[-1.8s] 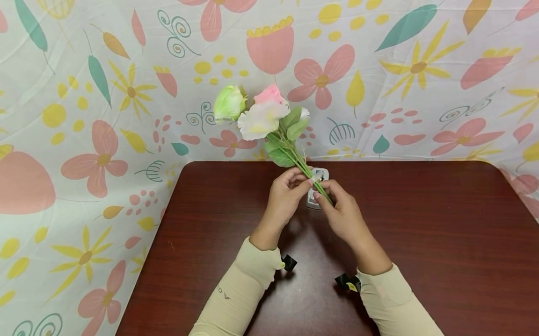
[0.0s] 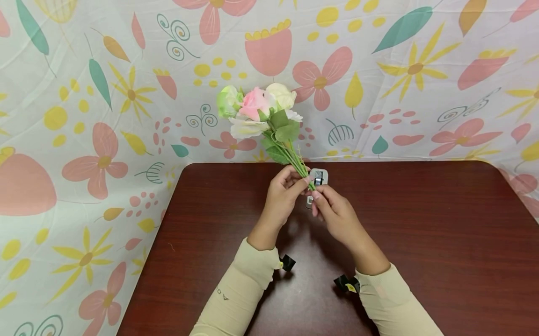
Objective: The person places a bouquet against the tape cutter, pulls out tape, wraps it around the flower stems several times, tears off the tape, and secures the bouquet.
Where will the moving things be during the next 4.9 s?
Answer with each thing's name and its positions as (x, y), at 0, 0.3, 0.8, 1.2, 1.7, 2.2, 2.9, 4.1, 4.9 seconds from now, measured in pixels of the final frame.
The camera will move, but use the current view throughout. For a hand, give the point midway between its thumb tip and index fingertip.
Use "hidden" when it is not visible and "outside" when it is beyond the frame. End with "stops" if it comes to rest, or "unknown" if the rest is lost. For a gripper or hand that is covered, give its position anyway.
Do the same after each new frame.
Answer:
artificial flower bouquet: (282, 140) (280, 139) (278, 139) (276, 140) (271, 143) (269, 144) (268, 142) (271, 138) (271, 138)

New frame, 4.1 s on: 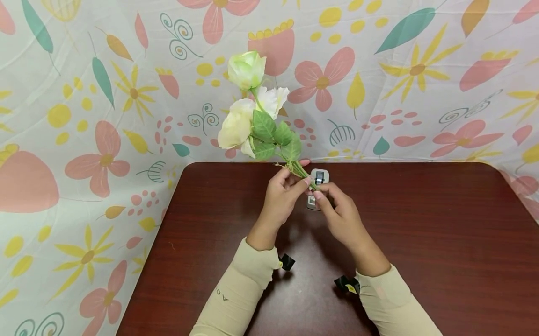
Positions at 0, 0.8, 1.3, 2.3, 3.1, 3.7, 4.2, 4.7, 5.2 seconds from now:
artificial flower bouquet: (273, 138) (273, 137) (272, 137) (274, 140) (280, 135) (292, 134) (332, 144) (358, 158) (366, 159)
left hand: (318, 170) (317, 170) (317, 170) (318, 170) (319, 169) (322, 183) (336, 190) (338, 204) (341, 206)
right hand: (323, 193) (323, 194) (324, 192) (323, 191) (320, 193) (322, 193) (345, 176) (354, 179) (364, 174)

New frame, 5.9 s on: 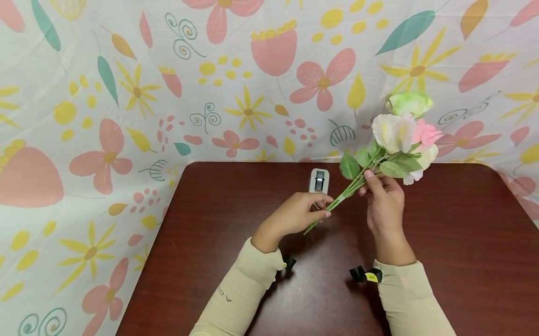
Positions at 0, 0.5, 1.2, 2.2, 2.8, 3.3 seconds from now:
artificial flower bouquet: (376, 161) (369, 173) (354, 187) (350, 191) (346, 193) (345, 194)
left hand: (341, 208) (339, 215) (333, 226) (330, 231) stops
right hand: (376, 173) (369, 183) (357, 195) (351, 201) (349, 202) (349, 205)

